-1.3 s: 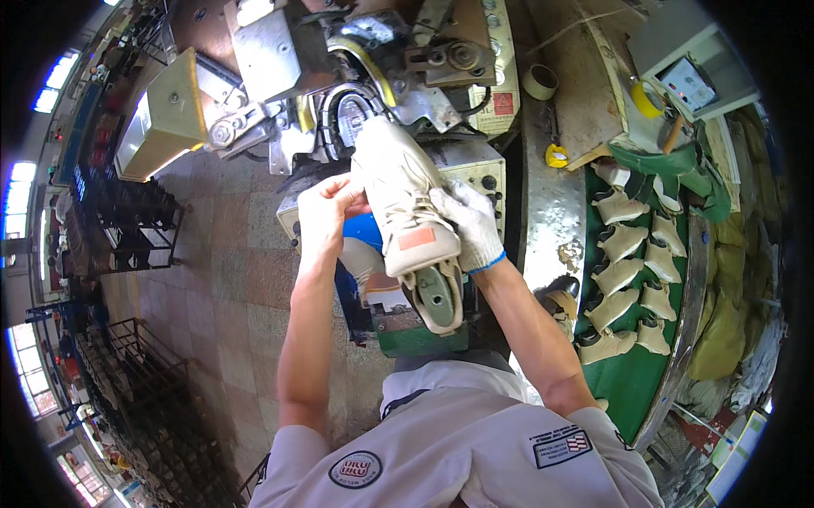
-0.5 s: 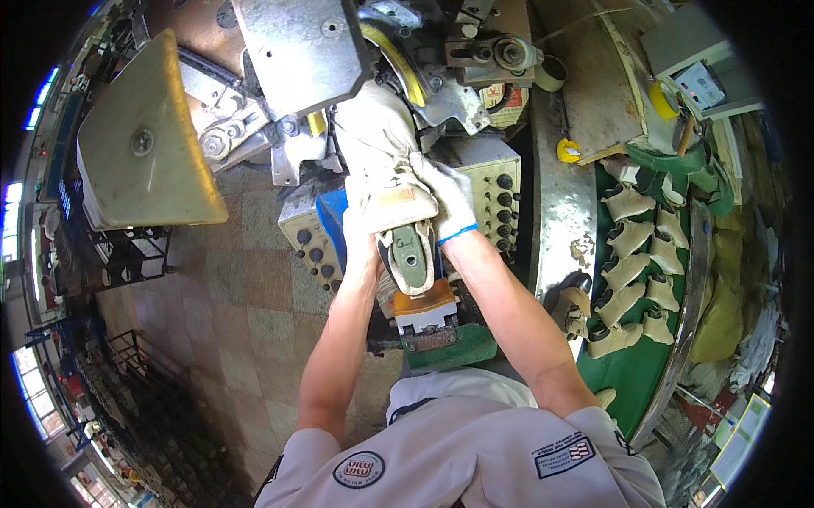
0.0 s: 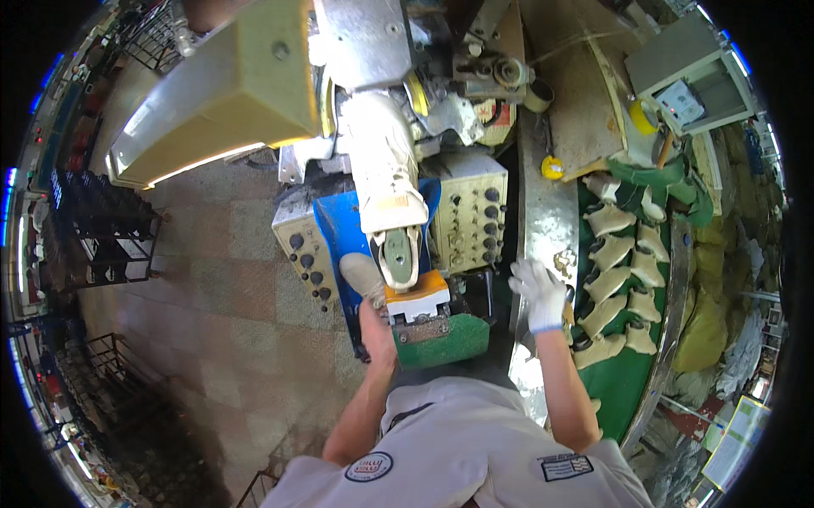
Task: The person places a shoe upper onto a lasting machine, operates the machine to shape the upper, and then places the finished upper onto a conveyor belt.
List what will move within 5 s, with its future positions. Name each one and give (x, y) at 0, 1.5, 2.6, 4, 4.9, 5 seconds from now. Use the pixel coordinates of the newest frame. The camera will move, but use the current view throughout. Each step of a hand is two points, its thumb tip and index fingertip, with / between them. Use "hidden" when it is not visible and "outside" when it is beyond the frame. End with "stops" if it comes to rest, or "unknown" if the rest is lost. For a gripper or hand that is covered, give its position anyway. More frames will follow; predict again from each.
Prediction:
beige shoe upper on last: (364, 278) (562, 427) hidden hidden hidden hidden
beige shoe upper on last: (385, 184) (295, 187) hidden hidden (597, 355) (601, 363)
beige shoe upper on last: (599, 349) (599, 349) (421, 242) (385, 203) stops
left hand: (381, 307)/(369, 300) (334, 198)/(303, 171) (381, 214)/(379, 197) (395, 308)/(409, 298) (402, 289)/(390, 276) (380, 281)/(366, 268)
right hand: (542, 268)/(530, 258) (598, 365)/(605, 375) (461, 217)/(441, 207) (535, 258)/(523, 246) (626, 327)/(611, 322) (627, 334)/(613, 333)

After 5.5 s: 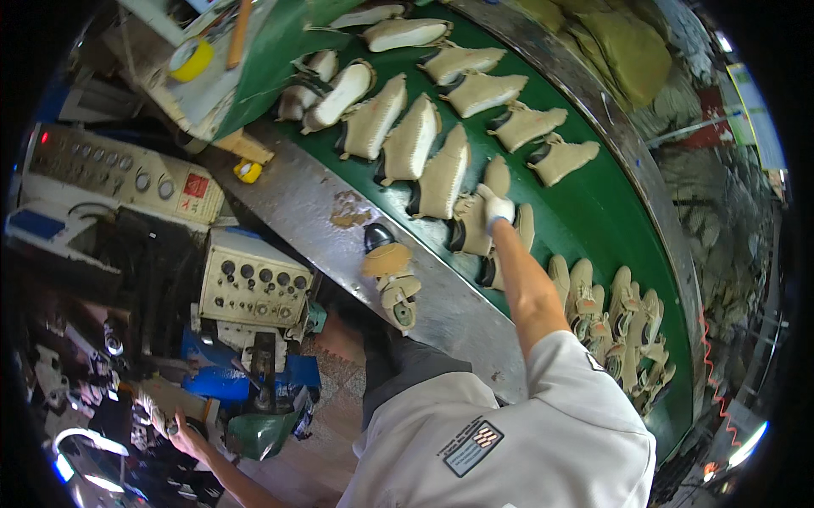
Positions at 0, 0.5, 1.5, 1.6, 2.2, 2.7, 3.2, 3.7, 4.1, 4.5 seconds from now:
beige shoe upper on last: (168, 406) (157, 400) hidden hidden (322, 408) (214, 446) (540, 260) (521, 246) stops
beige shoe upper on last: (481, 210) (241, 378) (154, 408) (152, 407) (144, 410) (144, 410) (151, 407) (158, 404) (164, 401) (214, 421)
beige shoe upper on last: (562, 159) (562, 159) (562, 159) (562, 159) (562, 159) (562, 159) (562, 159) (556, 162) (351, 249) (202, 402)
left hand: (175, 409)/(157, 411) (187, 410)/(174, 414) (169, 397)/(175, 378) (169, 397)/(176, 377) (296, 387)/(302, 380) (213, 475)/(220, 449) (169, 412)/(167, 408) (178, 377)/(169, 376) (180, 408)/(156, 406) (181, 410)/(174, 392)
right hand: (484, 185)/(490, 193) (261, 314)/(259, 337) (153, 363)/(159, 363) (154, 360)/(160, 361) (251, 321)/(255, 316) (207, 397)/(196, 392) (541, 225)/(551, 233) (555, 162)/(547, 160) (389, 211)/(359, 212) (187, 377)/(186, 367)

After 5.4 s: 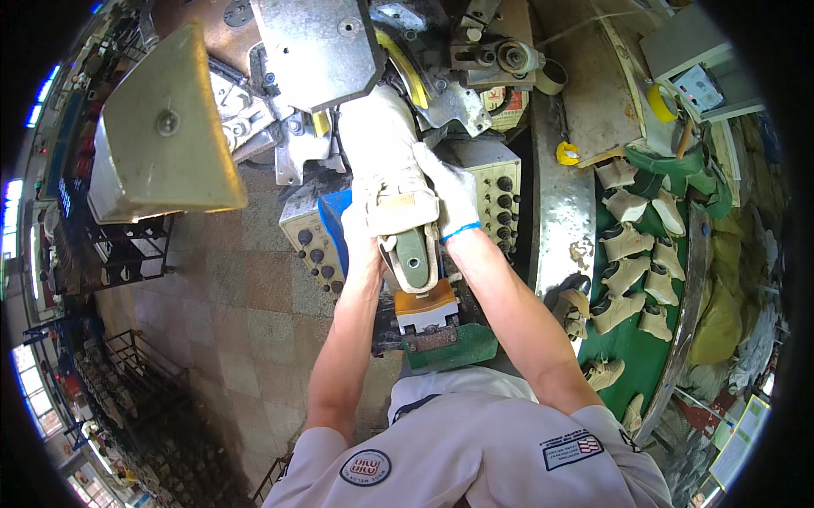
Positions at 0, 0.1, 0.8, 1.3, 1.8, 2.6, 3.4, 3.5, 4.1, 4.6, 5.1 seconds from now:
beige shoe upper on last: hidden hidden (390, 252) (377, 347) (607, 392) (601, 383) stops
beige shoe upper on last: (392, 188) (394, 187) (387, 193) (387, 193) (387, 193) (376, 195) hidden hidden hidden (388, 273) (359, 332)
beige shoe upper on last: (617, 310) (617, 310) (617, 310) (617, 310) (617, 310) (608, 333) (407, 216) (401, 206) (402, 198) stops
left hand: (371, 193)/(387, 186) (365, 190)/(384, 187) (401, 269)/(389, 268) (397, 355)/(368, 319) (357, 252)/(308, 238) (375, 233)/(348, 204) (360, 199)/(341, 177) (358, 195)/(338, 175) (392, 210)/(400, 202) (408, 293)/(393, 287) (364, 349)/(350, 337)
right hand: (417, 148)/(411, 156) (418, 147)/(411, 157) (554, 257)/(541, 253) (491, 345)/(450, 275) (629, 359)/(625, 357) (631, 334)/(612, 313) (439, 180)/(425, 170) (433, 167)/(421, 159) (432, 163)/(424, 170) (557, 274)/(544, 266) (542, 298)/(527, 280)

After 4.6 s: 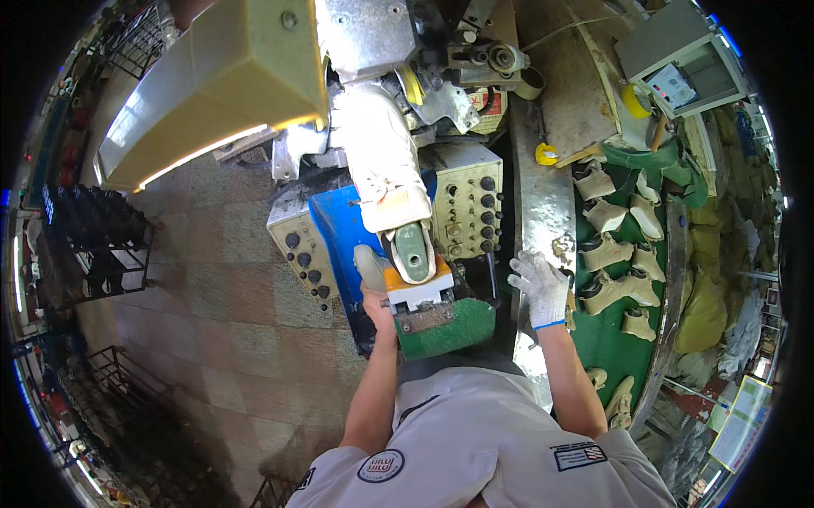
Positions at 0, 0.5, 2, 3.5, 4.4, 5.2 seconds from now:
beige shoe upper on last: (370, 269) (343, 321) hidden hidden hidden (580, 422)
beige shoe upper on last: (385, 178) (385, 178) (370, 178) hidden (340, 331) (602, 386)
beige shoe upper on last: (603, 292) (603, 292) (596, 277) (396, 178) (407, 212) (407, 212)
left hand: (390, 289)/(376, 284) (347, 340)/(333, 328) (381, 262)/(353, 237) (370, 193)/(385, 185) (333, 376)/(327, 361) (411, 207)/(375, 197)
right hand: (541, 258)/(527, 252) (529, 272)/(512, 258) (606, 294)/(583, 276) (422, 165)/(414, 164) (544, 257)/(527, 243) (619, 349)/(612, 361)

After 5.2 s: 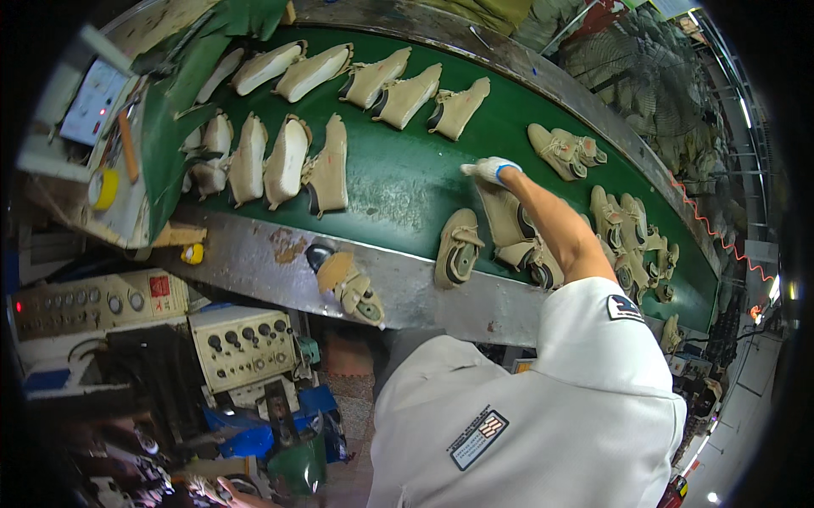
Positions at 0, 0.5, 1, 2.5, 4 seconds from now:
beige shoe upper on last: (226, 490) (246, 476) (265, 463) (306, 481) (505, 204)
beige shoe upper on last: (459, 108) (466, 112) (277, 345) (212, 451) (245, 479)
left hand: (215, 482)/(214, 482) (220, 483)/(220, 486) (267, 478)/(271, 480) (218, 462)/(214, 448) (221, 484)/(223, 484)
right hand: (462, 167)/(479, 172) (455, 109)/(452, 111) (284, 299)/(270, 305) (196, 442)/(196, 436) (469, 157)/(488, 161)

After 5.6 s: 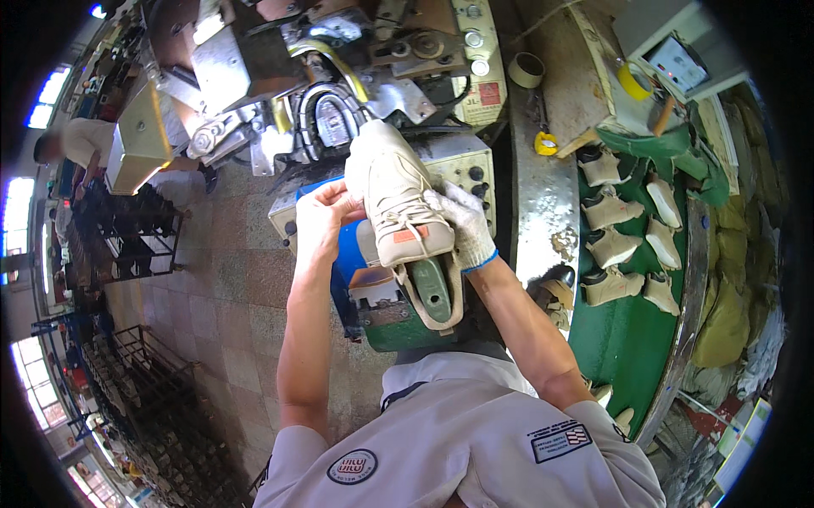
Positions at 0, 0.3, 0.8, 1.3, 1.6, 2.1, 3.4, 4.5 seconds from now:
beige shoe upper on last: (368, 244) (368, 244) (369, 246) (369, 247) (370, 247) (353, 316) (615, 367) (615, 367)
beige shoe upper on last: (403, 218) (348, 177) (342, 167) (337, 174) (337, 174) (337, 174) (338, 171) hidden
beige shoe upper on last: (610, 286) (610, 286) (610, 286) (610, 286) (610, 286) (610, 286) (597, 274) (349, 176)
left hand: (361, 193)/(358, 180) (308, 172)/(295, 152) (336, 181)/(346, 171) (377, 250)/(365, 251) (391, 272)/(385, 270) (317, 312)/(318, 289) (334, 214)/(300, 181) (301, 160)/(293, 145)
right hand: (431, 193)/(420, 180) (375, 149)/(372, 138) (372, 145)/(368, 148) (456, 192)/(450, 186) (504, 228)/(492, 222) (448, 294)/(416, 263) (622, 272)/(606, 256) (373, 143)/(364, 136)

